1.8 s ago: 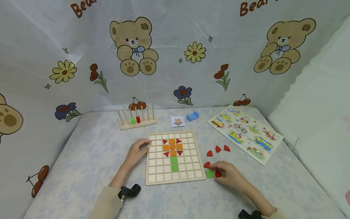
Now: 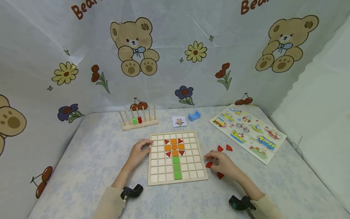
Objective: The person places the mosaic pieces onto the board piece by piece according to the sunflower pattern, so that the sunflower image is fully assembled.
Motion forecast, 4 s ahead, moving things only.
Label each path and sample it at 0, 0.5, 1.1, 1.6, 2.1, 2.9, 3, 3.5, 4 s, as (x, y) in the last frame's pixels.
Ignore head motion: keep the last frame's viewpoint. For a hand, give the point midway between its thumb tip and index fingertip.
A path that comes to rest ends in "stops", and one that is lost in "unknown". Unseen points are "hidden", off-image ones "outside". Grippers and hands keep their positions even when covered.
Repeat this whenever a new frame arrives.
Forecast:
red quarter-circle tile: (209, 165) (206, 158) (183, 160) stops
red quarter-circle tile: (211, 154) (211, 154) (211, 154) (211, 154) (213, 155) (204, 155) (197, 157) (190, 159) (190, 160)
right hand: (209, 163) (206, 159) (185, 160) (205, 154) (212, 156) (201, 155) (195, 156) (190, 159) (216, 147)

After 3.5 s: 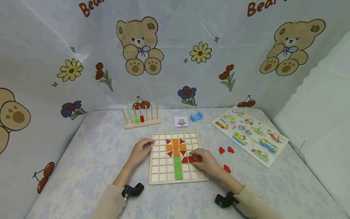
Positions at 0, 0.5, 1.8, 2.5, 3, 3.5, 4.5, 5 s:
red quarter-circle tile: (221, 150) (222, 150) (186, 168) stops
red quarter-circle tile: (231, 150) (231, 150) (231, 150) (231, 150) (231, 149) (185, 151) (163, 161) (163, 161)
right hand: (192, 160) (218, 149) (187, 167) (195, 160) (232, 148) (186, 151) (193, 157) (227, 168)

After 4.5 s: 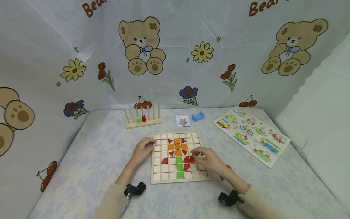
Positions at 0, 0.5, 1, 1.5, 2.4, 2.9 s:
red quarter-circle tile: (229, 167) (229, 168) (193, 158) (171, 160) stops
right hand: (195, 156) (229, 168) (194, 158) (169, 161) (207, 164) (223, 171)

